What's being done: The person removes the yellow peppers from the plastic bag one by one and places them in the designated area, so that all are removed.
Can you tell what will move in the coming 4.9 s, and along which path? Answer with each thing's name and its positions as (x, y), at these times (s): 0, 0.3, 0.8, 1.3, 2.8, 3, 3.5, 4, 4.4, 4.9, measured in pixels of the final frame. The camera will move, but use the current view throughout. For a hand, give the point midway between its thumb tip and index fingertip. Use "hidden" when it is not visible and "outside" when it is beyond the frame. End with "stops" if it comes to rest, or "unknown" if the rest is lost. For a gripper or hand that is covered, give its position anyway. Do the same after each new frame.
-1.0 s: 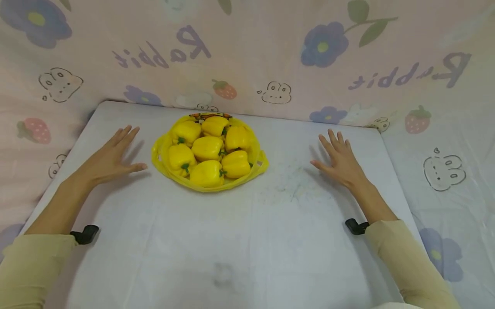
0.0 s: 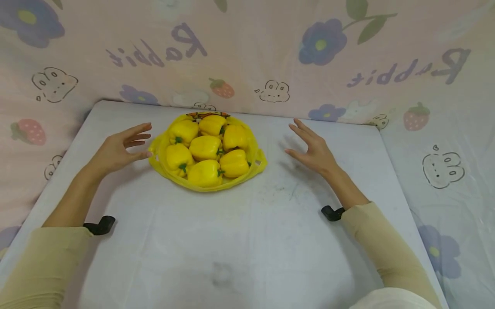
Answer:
yellow bell pepper: (234, 137) (234, 137) (234, 137) (234, 137) (234, 135) (234, 135) (235, 135) (238, 127) (248, 120) (260, 118)
left hand: (152, 139) (153, 139) (160, 139) (164, 139) stops
right hand: (291, 138) (284, 134) (268, 131) (253, 130) (236, 133) (235, 133) (236, 133) (240, 125) (250, 116) (264, 113)

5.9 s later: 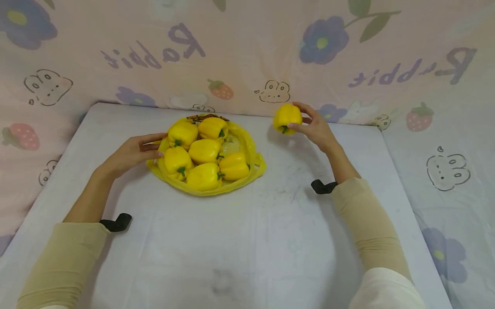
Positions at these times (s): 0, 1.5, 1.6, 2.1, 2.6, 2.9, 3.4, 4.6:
yellow bell pepper: (288, 118) (297, 124) (297, 124) (297, 123) (292, 122) stops
right hand: (293, 113) (304, 118) (304, 118) (304, 117) (306, 115) (308, 115) (309, 113) (275, 134)

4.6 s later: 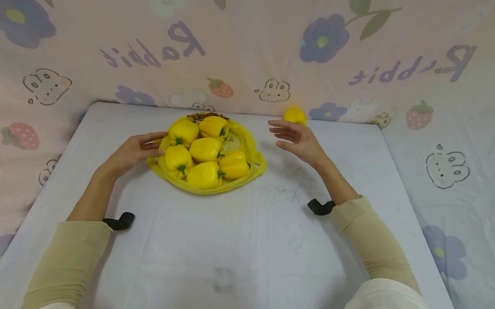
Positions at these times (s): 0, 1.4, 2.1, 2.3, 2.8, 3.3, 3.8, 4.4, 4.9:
yellow bell pepper: (234, 166) (234, 166) (234, 167) (233, 167) (235, 165) (244, 152) (256, 140) (276, 128) (292, 117)
right hand: (275, 133) (240, 157) (233, 165) (233, 166) (234, 165) (242, 151) (254, 138) (275, 123) (294, 109)

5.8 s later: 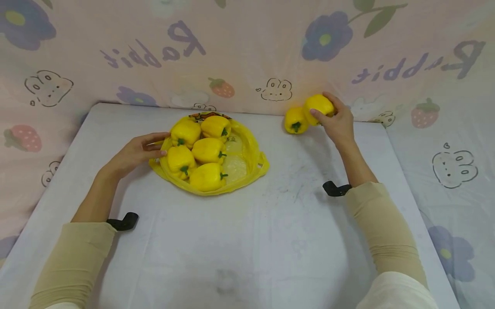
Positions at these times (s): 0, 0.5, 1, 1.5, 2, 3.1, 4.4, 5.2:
yellow bell pepper: (319, 109) (322, 111) (321, 116) (320, 120) stops
right hand: (321, 99) (326, 102) (324, 107) (323, 110) (322, 110) (304, 102) (244, 111) (222, 117)

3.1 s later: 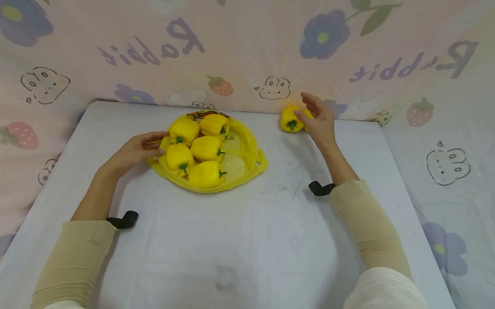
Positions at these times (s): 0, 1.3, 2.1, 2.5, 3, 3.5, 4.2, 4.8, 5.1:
yellow bell pepper: (214, 124) (214, 124) (214, 124) (214, 124) (214, 125) (214, 125) (222, 110) (249, 104) (264, 103)
right hand: (302, 101) (242, 109) (221, 116) (214, 120) (211, 123) (212, 123) (221, 107) (248, 101) (264, 100)

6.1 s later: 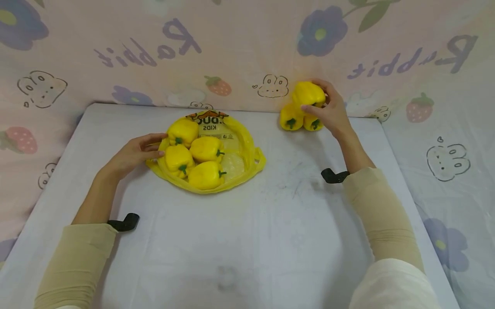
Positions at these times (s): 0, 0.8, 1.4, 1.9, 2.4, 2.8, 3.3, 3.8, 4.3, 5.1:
yellow bell pepper: (309, 96) (331, 100) (341, 106) (340, 114) (338, 118) stops
right hand: (311, 91) (335, 95) (347, 101) (346, 108) (345, 111) (346, 112) (348, 107) (339, 103) (313, 108) (271, 119)

